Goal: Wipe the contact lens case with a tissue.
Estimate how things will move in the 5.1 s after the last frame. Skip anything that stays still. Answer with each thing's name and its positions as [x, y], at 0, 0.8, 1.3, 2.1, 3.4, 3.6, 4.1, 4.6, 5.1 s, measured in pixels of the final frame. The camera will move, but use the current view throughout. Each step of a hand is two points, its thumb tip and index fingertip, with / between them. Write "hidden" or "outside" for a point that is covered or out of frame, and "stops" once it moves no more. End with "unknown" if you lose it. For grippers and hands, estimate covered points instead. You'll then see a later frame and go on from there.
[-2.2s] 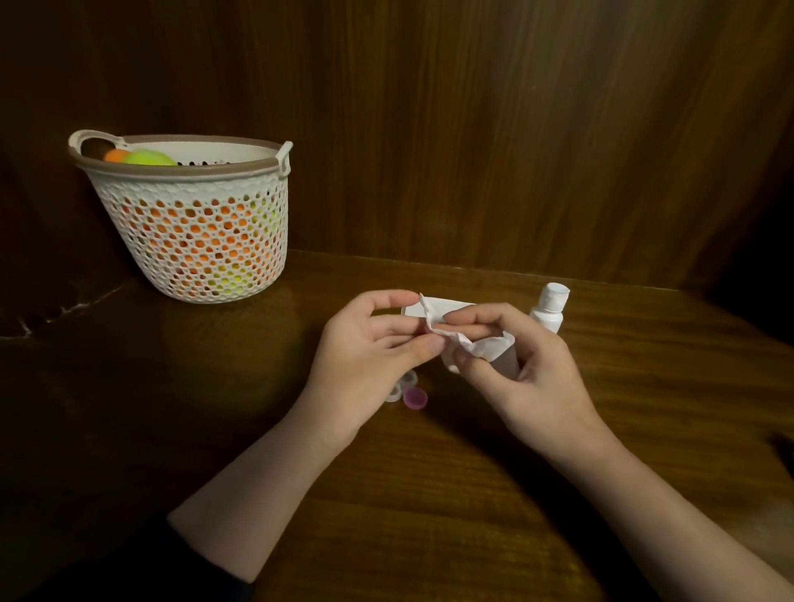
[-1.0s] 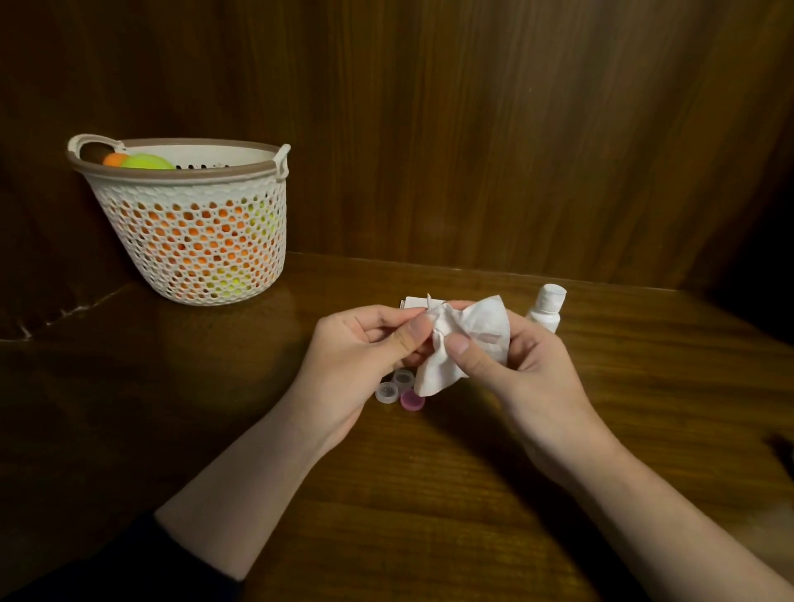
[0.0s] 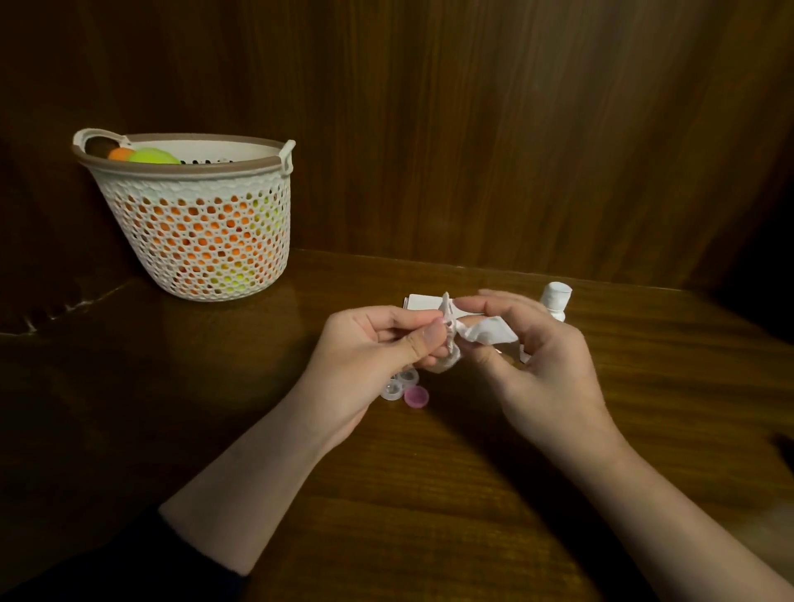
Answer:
crumpled white tissue: [478, 330] [485, 326] [482, 325] [584, 348] [634, 397] stops
pink lens case cap: hidden hidden hidden [463, 351] [445, 380] [443, 384] [445, 379] [448, 375] [451, 370]
pink lens case cap: [417, 397] [417, 397] [417, 397] [417, 397] [417, 397] [417, 397] [413, 400] [442, 387] [473, 374]
clear two-well contact lens case: [399, 384] [399, 384] [399, 384] [399, 384] [399, 384] [399, 384] [399, 382] [413, 391] [465, 413]
left hand: [441, 328]/[448, 312] [444, 334]/[452, 313] [439, 332]/[445, 312] [468, 370]/[465, 339] [448, 370]/[440, 317] [412, 393]/[423, 344] [406, 389]/[404, 353] [409, 394]/[416, 382] [456, 419]/[472, 397]
right hand: [464, 343]/[458, 301] [465, 338]/[462, 303] [458, 336]/[452, 306] [574, 307]/[556, 312] [439, 387]/[439, 375] [442, 391]/[437, 379] [416, 410]/[406, 394] [445, 378]/[435, 366] [534, 293]/[598, 251]

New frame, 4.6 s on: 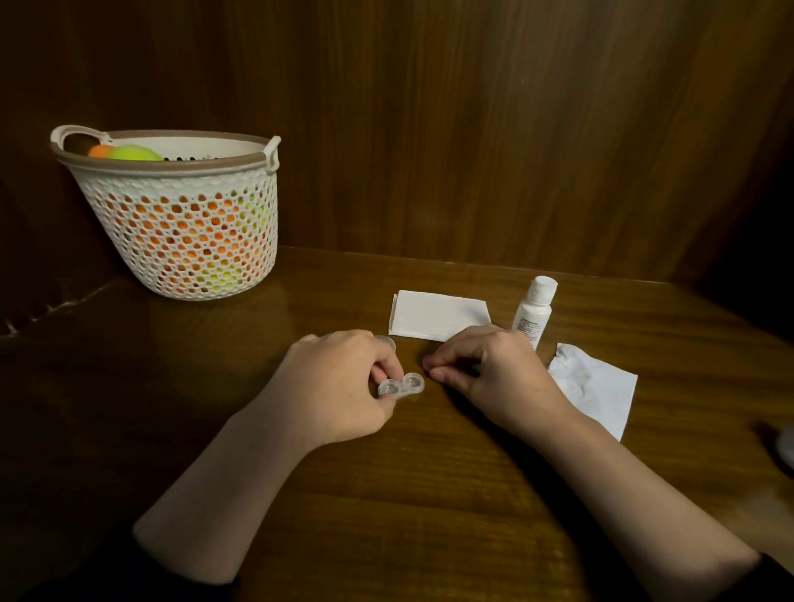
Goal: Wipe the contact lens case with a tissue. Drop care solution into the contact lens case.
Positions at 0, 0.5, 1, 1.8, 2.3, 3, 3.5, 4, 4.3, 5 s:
pink lens case cap: [430, 382] [460, 368] [460, 368] [460, 368] [460, 368] [460, 368] hidden hidden hidden hidden
clear two-well contact lens case: [401, 386] [452, 407] stops
white care solution bottle: [532, 317] [532, 317] [523, 315] [433, 375] [453, 345] [520, 334] [502, 347] [496, 355] stops
left hand: [397, 390]/[405, 378] [444, 413]/[460, 391] [437, 350]/[441, 351] [413, 306]/[402, 376] [403, 295]/[422, 347] [484, 330]/[485, 342] [463, 353]/[471, 363] [457, 373]/[461, 381] stops
right hand: [433, 373]/[424, 361] [520, 287]/[581, 245] [502, 314]/[531, 300] [395, 385]/[418, 389] [457, 380]/[438, 325] [532, 282]/[515, 293] [516, 289]/[505, 310] [509, 289]/[501, 319] stops

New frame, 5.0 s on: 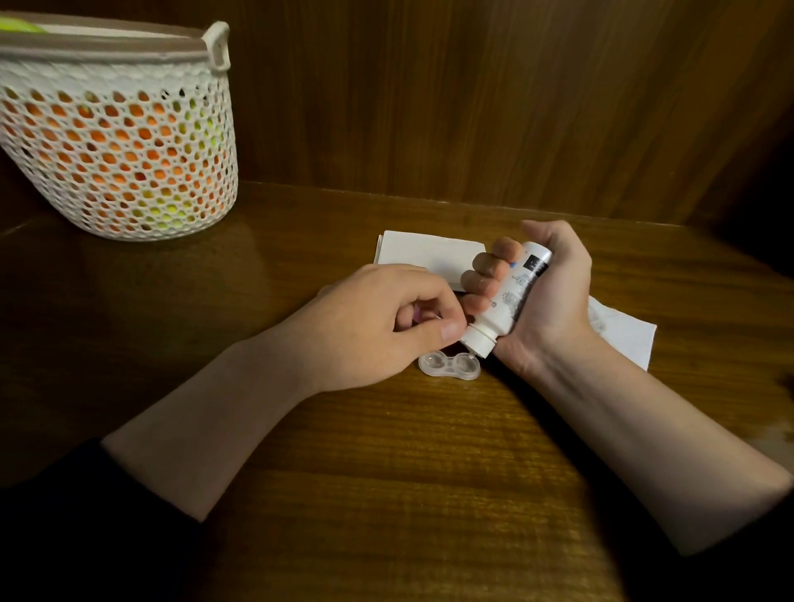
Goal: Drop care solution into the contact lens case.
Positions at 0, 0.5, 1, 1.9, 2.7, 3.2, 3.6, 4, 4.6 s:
white care solution bottle: [510, 298] [509, 298] [509, 297] [508, 298] [466, 275] [467, 286] stops
left hand: [454, 328]/[459, 333] [452, 328]/[458, 334] [454, 328]/[458, 333] [453, 329]/[459, 332] [400, 322]/[413, 311] [411, 337]/[421, 322] stops
right hand: [514, 226]/[513, 259] [512, 228]/[512, 258] [512, 229]/[512, 260] [512, 227]/[509, 259] [479, 185]/[461, 235] [470, 203]/[462, 251] stops

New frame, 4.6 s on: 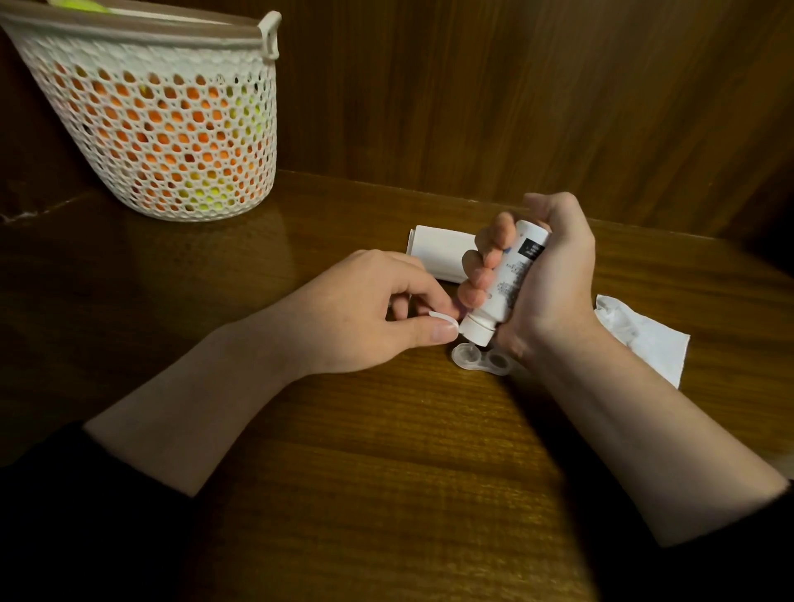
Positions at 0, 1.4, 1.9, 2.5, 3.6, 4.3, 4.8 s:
white care solution bottle: [507, 281] [508, 280] [542, 268] [545, 279] [545, 278] [521, 275] [520, 277]
left hand: [448, 330]/[456, 317] [449, 331]/[458, 316] [475, 318]/[484, 303] [483, 328]/[489, 310] [483, 328]/[494, 311] [457, 324]/[464, 312] [457, 326]/[464, 317]
right hand: [516, 202]/[508, 247] [516, 200]/[508, 246] [555, 182]/[537, 229] [552, 200]/[544, 243] [553, 199]/[547, 243] [536, 186]/[519, 238] [532, 197]/[519, 243]

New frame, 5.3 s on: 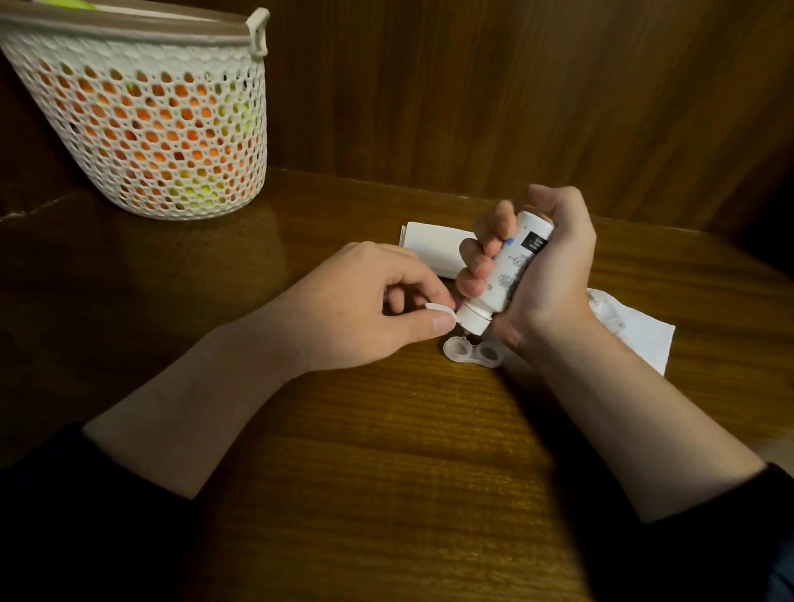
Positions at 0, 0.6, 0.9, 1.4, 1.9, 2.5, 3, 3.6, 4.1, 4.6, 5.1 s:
white care solution bottle: [509, 271] [510, 270] [509, 270] [509, 270] [529, 259] [539, 271] [535, 272] [536, 270] [536, 271] [537, 269] [504, 269]
left hand: [447, 323]/[452, 310] [445, 321]/[452, 310] [445, 322]/[452, 312] [445, 323]/[453, 312] [459, 313]/[468, 299] [471, 323]/[484, 306] [471, 326]/[483, 310] [474, 326]/[484, 308] [472, 327]/[485, 310] [472, 324]/[485, 307] [446, 323]/[453, 310]
right hand: [520, 192]/[507, 237] [521, 191]/[508, 236] [522, 189]/[509, 237] [519, 191]/[508, 236] [540, 178]/[523, 221] [540, 194]/[534, 235] [537, 196]/[531, 238] [537, 194]/[532, 237] [537, 194]/[532, 238] [538, 191]/[530, 235] [511, 180]/[493, 238]

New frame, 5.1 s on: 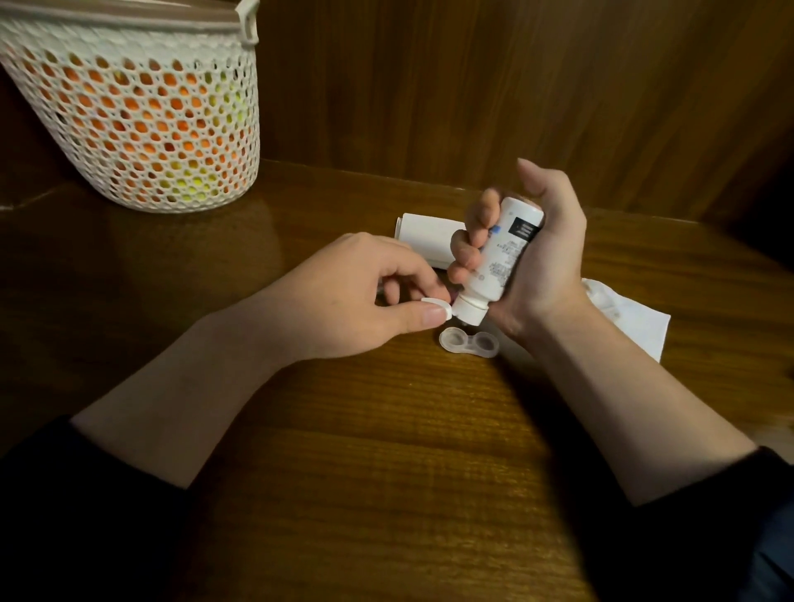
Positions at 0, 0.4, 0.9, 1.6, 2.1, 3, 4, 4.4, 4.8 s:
white care solution bottle: [500, 258] [501, 259] [502, 259] [502, 258] [502, 258] [502, 258] [531, 251] [526, 257] [525, 256]
left hand: [441, 313]/[449, 300] [442, 313]/[450, 301] [439, 315]/[447, 304] [439, 315]/[449, 303] [439, 315]/[447, 304] [439, 314]/[447, 303] [469, 312]/[479, 296] [468, 319]/[481, 304] [469, 319]/[481, 305]
right hand: [507, 168]/[489, 227] [505, 183]/[497, 225] [505, 185]/[496, 226] [505, 186]/[498, 226] [503, 187]/[498, 226] [504, 187]/[499, 227] [541, 165]/[523, 216] [528, 178]/[519, 226] [526, 183]/[521, 226]

